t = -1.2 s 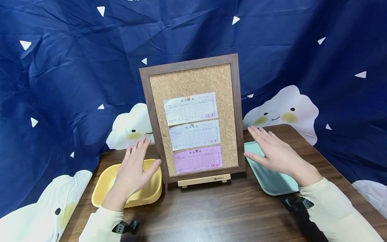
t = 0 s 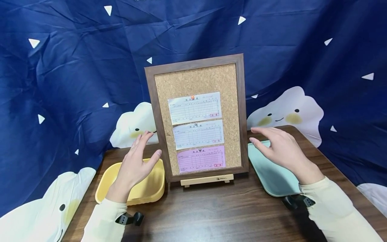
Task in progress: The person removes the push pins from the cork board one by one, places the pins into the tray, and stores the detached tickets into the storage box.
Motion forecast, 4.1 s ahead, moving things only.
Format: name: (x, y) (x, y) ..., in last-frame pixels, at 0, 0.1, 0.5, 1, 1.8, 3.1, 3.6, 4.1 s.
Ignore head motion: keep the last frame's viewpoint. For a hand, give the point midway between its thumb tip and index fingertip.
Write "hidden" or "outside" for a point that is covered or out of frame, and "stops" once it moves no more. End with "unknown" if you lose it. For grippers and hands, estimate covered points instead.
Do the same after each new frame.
left hand: (161, 142) (161, 142) (161, 140) (160, 139) (162, 137) (163, 126) (162, 124) (164, 121)
right hand: (257, 135) (256, 134) (252, 132) (250, 134) (247, 132) (240, 125) (236, 122) (231, 118)

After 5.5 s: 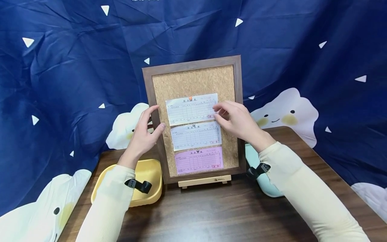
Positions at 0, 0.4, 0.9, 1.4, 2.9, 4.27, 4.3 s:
left hand: (166, 115) (167, 114) (168, 112) (168, 109) (174, 112) stops
right hand: (218, 112) (217, 112) (212, 109) (208, 105) (197, 100) stops

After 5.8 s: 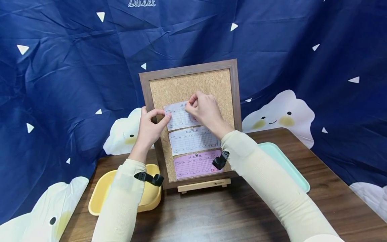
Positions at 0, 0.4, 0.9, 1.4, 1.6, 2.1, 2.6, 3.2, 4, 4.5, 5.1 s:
white paper ticket: (190, 114) (190, 115) (190, 114) (190, 115) (189, 114) (187, 114) (184, 114) (183, 114) (179, 114) (176, 114) (172, 116)
left hand: (173, 117) (173, 117) (173, 117) (173, 117) (172, 117) (171, 117) (168, 116) (166, 116) (162, 116) (159, 117) (154, 119)
right hand: (194, 104) (195, 105) (196, 105) (198, 105) (199, 105) (201, 107) (204, 108) (208, 109) (214, 108) (218, 108) (222, 108)

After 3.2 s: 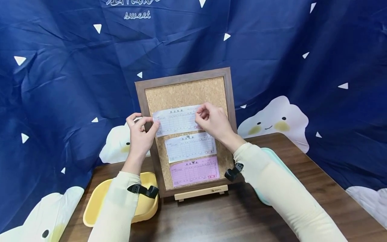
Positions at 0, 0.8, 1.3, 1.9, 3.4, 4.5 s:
white paper ticket: (179, 120) (175, 121) (172, 120) (168, 122) (160, 121) (156, 124)
orange push pin: hidden hidden hidden hidden (223, 118) (231, 121)
left hand: (162, 122) (158, 123) (155, 123) (150, 126) (143, 125) (137, 127)
right hand: (203, 115) (209, 114) (213, 114) (217, 114) (228, 116) (237, 118)

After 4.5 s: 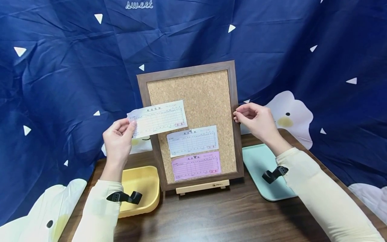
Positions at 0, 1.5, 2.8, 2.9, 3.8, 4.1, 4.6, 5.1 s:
white paper ticket: (158, 119) (150, 129) (145, 136) (144, 137) (139, 141) (136, 143) (134, 147) (132, 152)
orange push pin: (235, 117) (246, 126) (253, 135) (253, 136) (259, 142) (261, 144) (262, 147) (261, 150)
left hand: (139, 122) (131, 131) (126, 138) (125, 139) (120, 144) (117, 146) (114, 150) (112, 154)
right hand: (241, 113) (252, 124) (258, 133) (259, 133) (264, 139) (266, 140) (268, 143) (266, 149)

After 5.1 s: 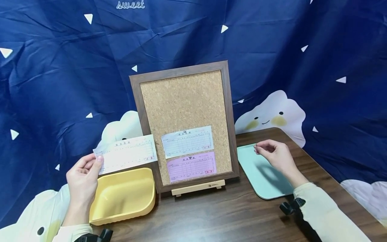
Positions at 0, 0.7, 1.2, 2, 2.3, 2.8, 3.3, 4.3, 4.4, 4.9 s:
white paper ticket: (126, 154) (122, 160) (119, 164) (116, 172) (118, 175) (117, 181) (118, 186) (123, 191) stops
orange push pin: (256, 149) (256, 152) (257, 153) (259, 155) (259, 157) (260, 159) (261, 162) (263, 167) stops
left hand: (105, 157) (101, 163) (98, 166) (96, 173) (98, 176) (98, 180) (100, 184) (108, 187) (109, 187) (111, 187)
right hand: (261, 148) (261, 150) (262, 152) (264, 154) (264, 156) (265, 158) (265, 160) (267, 165) stops

